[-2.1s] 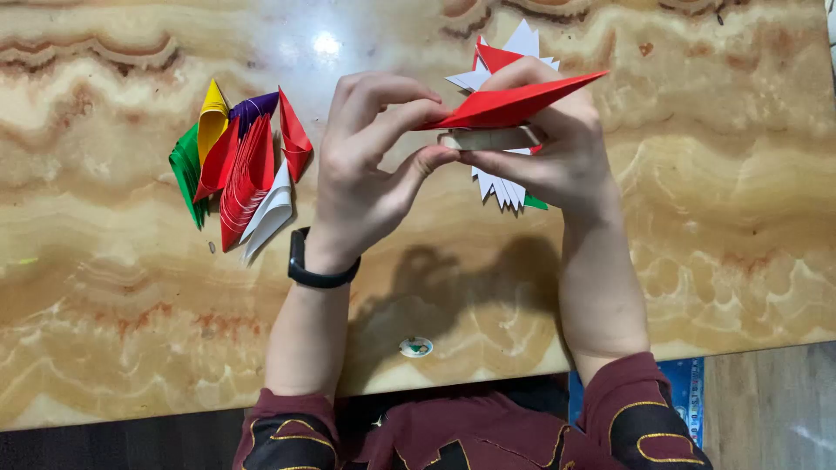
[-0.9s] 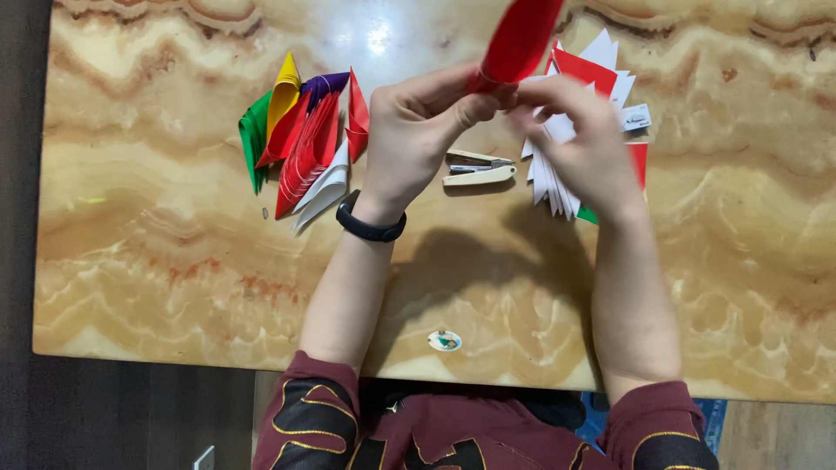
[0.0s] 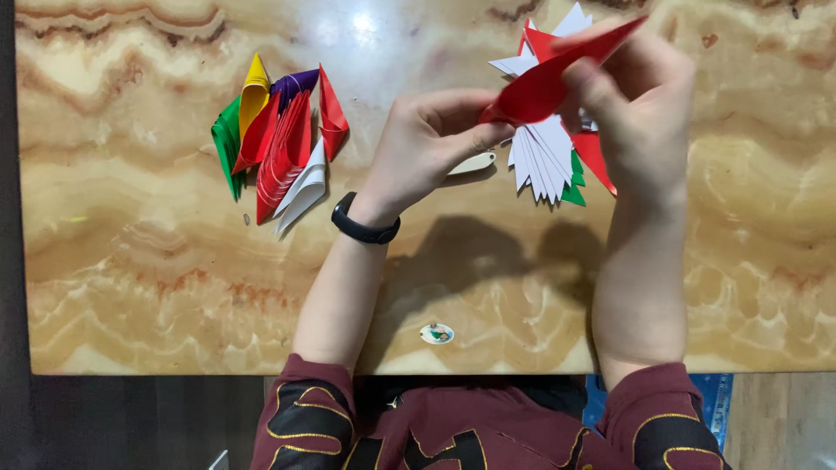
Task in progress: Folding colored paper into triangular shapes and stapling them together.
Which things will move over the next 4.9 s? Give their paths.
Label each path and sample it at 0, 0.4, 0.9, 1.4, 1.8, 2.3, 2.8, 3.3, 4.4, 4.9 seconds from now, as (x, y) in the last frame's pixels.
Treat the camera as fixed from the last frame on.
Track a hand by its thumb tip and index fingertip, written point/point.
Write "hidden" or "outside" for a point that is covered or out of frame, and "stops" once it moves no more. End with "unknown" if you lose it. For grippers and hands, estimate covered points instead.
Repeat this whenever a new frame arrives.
red folded paper cone: (551, 78) (551, 89) (470, 69) (492, 76) (487, 77) (495, 79) (466, 101) (354, 125) (319, 126) (316, 135)
red folded paper cone: (332, 117) (332, 117) (332, 117) (332, 117) (322, 125) (408, 110) (461, 107) (354, 130) (318, 130) (314, 138)
left hand: (500, 134)/(513, 106) (511, 125)/(517, 89) (453, 85)/(458, 50) (325, 52)/(341, 37) (327, 152)/(317, 146) (399, 140)/(389, 109) (433, 155)/(430, 115) (363, 163)/(354, 142) (321, 149)/(307, 154) (317, 158)/(307, 160)
right hand: (575, 74)/(567, 48) (542, 102)/(540, 90) (490, 148)/(486, 94) (483, 136)/(485, 128) (467, 124)/(476, 124) (472, 128)/(469, 123) (439, 162)/(444, 163) (476, 143)/(456, 121) (442, 169)/(430, 150) (588, 78)/(571, 76)

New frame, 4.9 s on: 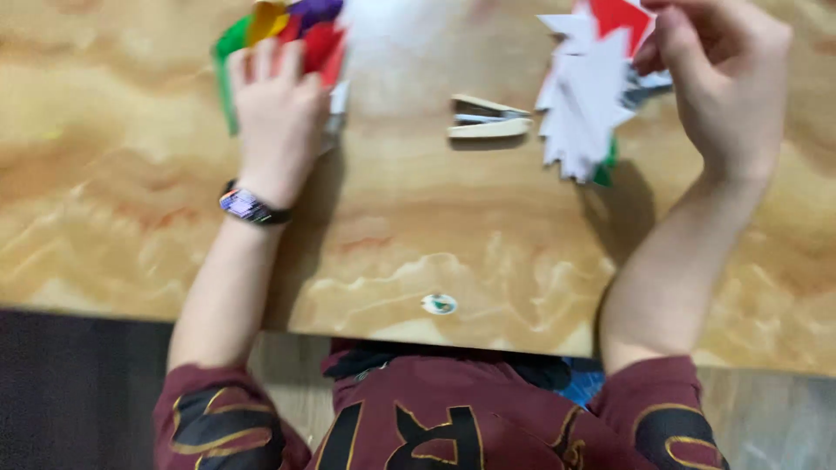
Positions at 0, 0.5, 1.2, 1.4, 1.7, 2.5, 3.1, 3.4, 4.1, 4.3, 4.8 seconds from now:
cream stapler: (487, 120) (487, 120) (487, 120) (487, 120) (487, 120) (487, 120) (487, 120) (487, 120) (487, 120) (487, 120) (507, 106)
red paper sheet with white back: (619, 18) (619, 18) (619, 18) (617, 16) (625, 18) (695, 28) (617, 61) (598, 56) (611, 61) (600, 56) (446, 96)
left hand: (326, 85)/(314, 85) (479, 103)/(489, 66) (591, 115)/(588, 105) (598, 130)/(595, 120) (588, 152)/(596, 116) (620, 44)/(622, 22) (587, 79)/(605, 57) (581, 56)/(565, 78) (585, 36)/(576, 77) (569, 81)/(587, 13) (428, 130)/(428, 69)
right hand: (670, 26)/(649, 21) (627, 67)/(631, 39) (651, 37)/(652, 24) (653, 24)/(671, 24) (657, 18)/(678, 1) (768, 2)/(767, 20) (664, 59)/(671, 66) (643, 82)/(656, 76) (620, 84)/(636, 72) (621, 72)/(674, 15) (526, 122)/(527, 74)

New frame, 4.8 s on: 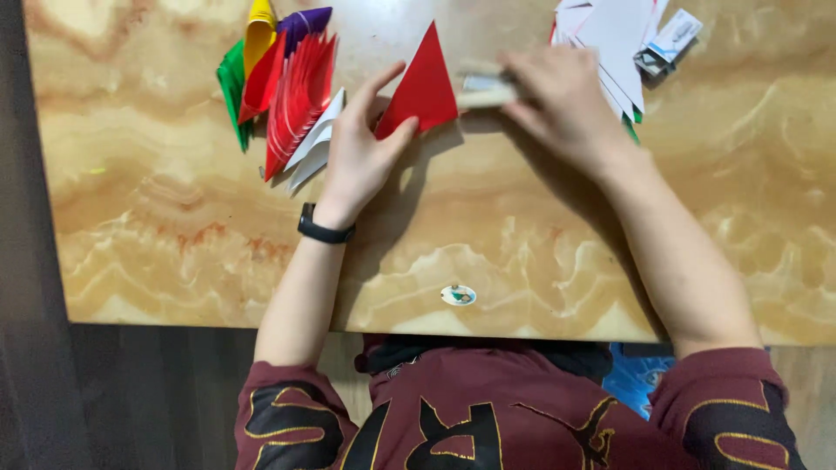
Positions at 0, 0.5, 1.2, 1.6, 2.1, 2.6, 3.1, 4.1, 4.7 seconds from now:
cream stapler: (486, 89) (568, 51) (568, 51) (568, 51) (568, 51) (568, 51) hidden hidden hidden
red paper sheet with white back: (423, 89) (467, 137) (488, 161) (478, 173) (471, 182) (473, 187) (473, 192) stops
left hand: (409, 125)/(399, 64) (453, 168)/(444, 98) (471, 193)/(468, 187) (468, 187)/(456, 189) (451, 186)/(447, 184) (452, 190)/(447, 188) (445, 193)/(444, 193) (445, 197)/(442, 198) (454, 207)/(453, 195)
right hand: (511, 102)/(503, 52) (496, 151)/(497, 126) (483, 198)/(480, 191) (495, 183)/(491, 175) (493, 173)/(490, 169) (490, 173)/(490, 171) (495, 179)/(495, 176) (492, 226)/(478, 194) (490, 227)/(474, 195)

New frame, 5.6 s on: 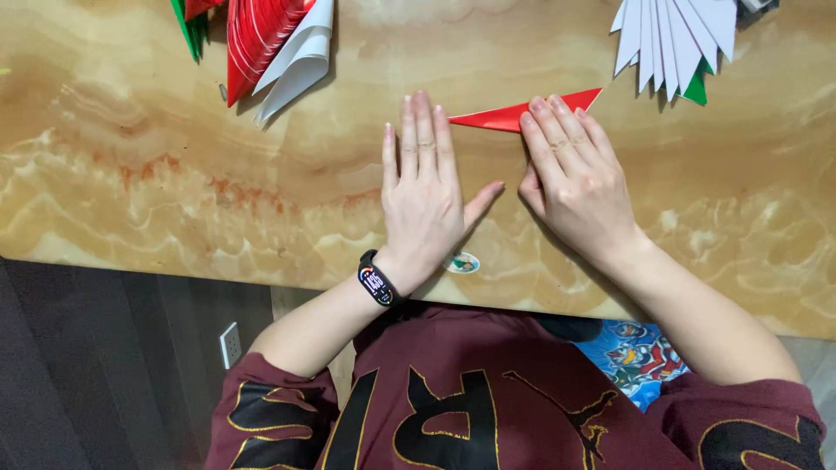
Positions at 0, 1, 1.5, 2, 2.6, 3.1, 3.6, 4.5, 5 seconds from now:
red paper sheet with white back: (519, 116) (522, 116) (518, 113) (518, 105) (530, 97) (536, 85) (545, 83) hidden hidden
left hand: (505, 176)/(450, 105) (433, 102)/(422, 107) (494, 186)/(472, 112) (501, 181)/(502, 108) (504, 166)/(481, 90) (494, 151)/(481, 85) (503, 91)/(496, 59) unknown
right hand: (533, 157)/(522, 109) (536, 163)/(533, 111) (531, 163)/(529, 110) (528, 160)/(526, 103) (547, 157)/(548, 110) (557, 140)/(557, 108) (557, 134)/(570, 99) outside unknown

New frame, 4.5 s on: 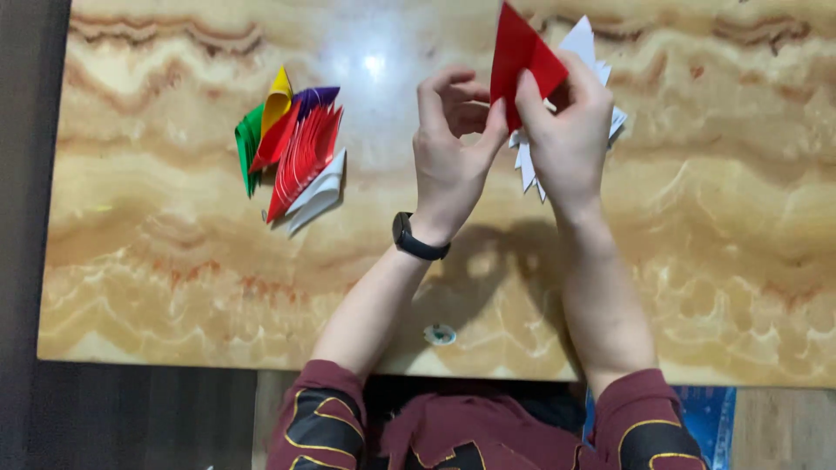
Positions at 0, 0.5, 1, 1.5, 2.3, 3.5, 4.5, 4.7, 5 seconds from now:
red paper sheet with white back: (520, 63) (487, 69) (497, 83) (505, 112) (513, 85) (602, 69) (589, 63) (576, 69) (577, 77)
left hand: (502, 113)/(474, 77) (475, 59)/(459, 53) (494, 77)/(494, 65) (486, 112)/(478, 97) (480, 91)/(485, 68) (532, 127)/(535, 93) (526, 120)/(528, 81) (526, 140)/(533, 122) (522, 147)/(529, 128)
right hand: (522, 86)/(519, 69) (507, 75)/(510, 67) (509, 103)/(513, 84) (510, 111)/(531, 85) (539, 103)/(559, 81) (559, 109)/(558, 104) (585, 99)/(562, 98) (576, 98)/(572, 93) (546, 125)/(555, 126)

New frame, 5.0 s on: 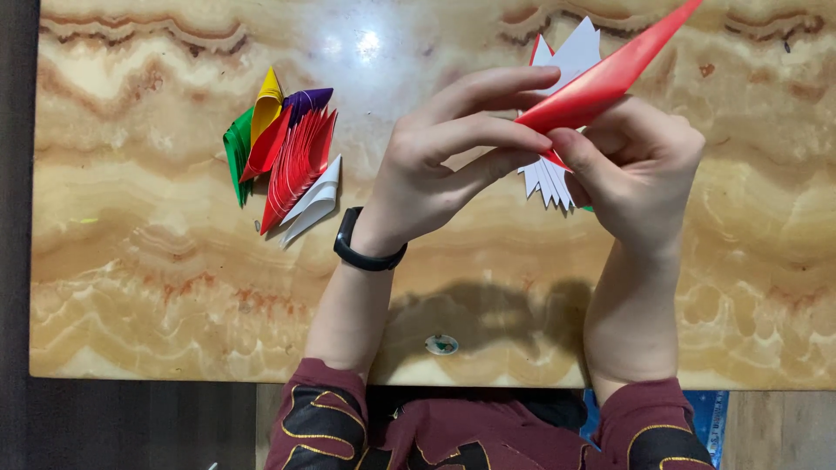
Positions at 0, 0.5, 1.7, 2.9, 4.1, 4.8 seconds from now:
cream stapler: (567, 128) (567, 128) (567, 128) (567, 128) (597, 77) (563, 131)
red paper sheet with white back: (598, 86) (607, 110) (644, 107) (595, 79) (498, 51) (590, 82)
left hand: (538, 162)/(548, 143) (528, 137)/(537, 117) (547, 148)/(557, 127) (520, 108)/(523, 91) (460, 67)/(465, 55) (515, 105)/(521, 89)
right hand: (560, 137)/(569, 137) (553, 139)/(564, 132) (582, 140)/(587, 133) (584, 100)/(574, 99) (589, 112)/(607, 70) (551, 163)/(555, 95)

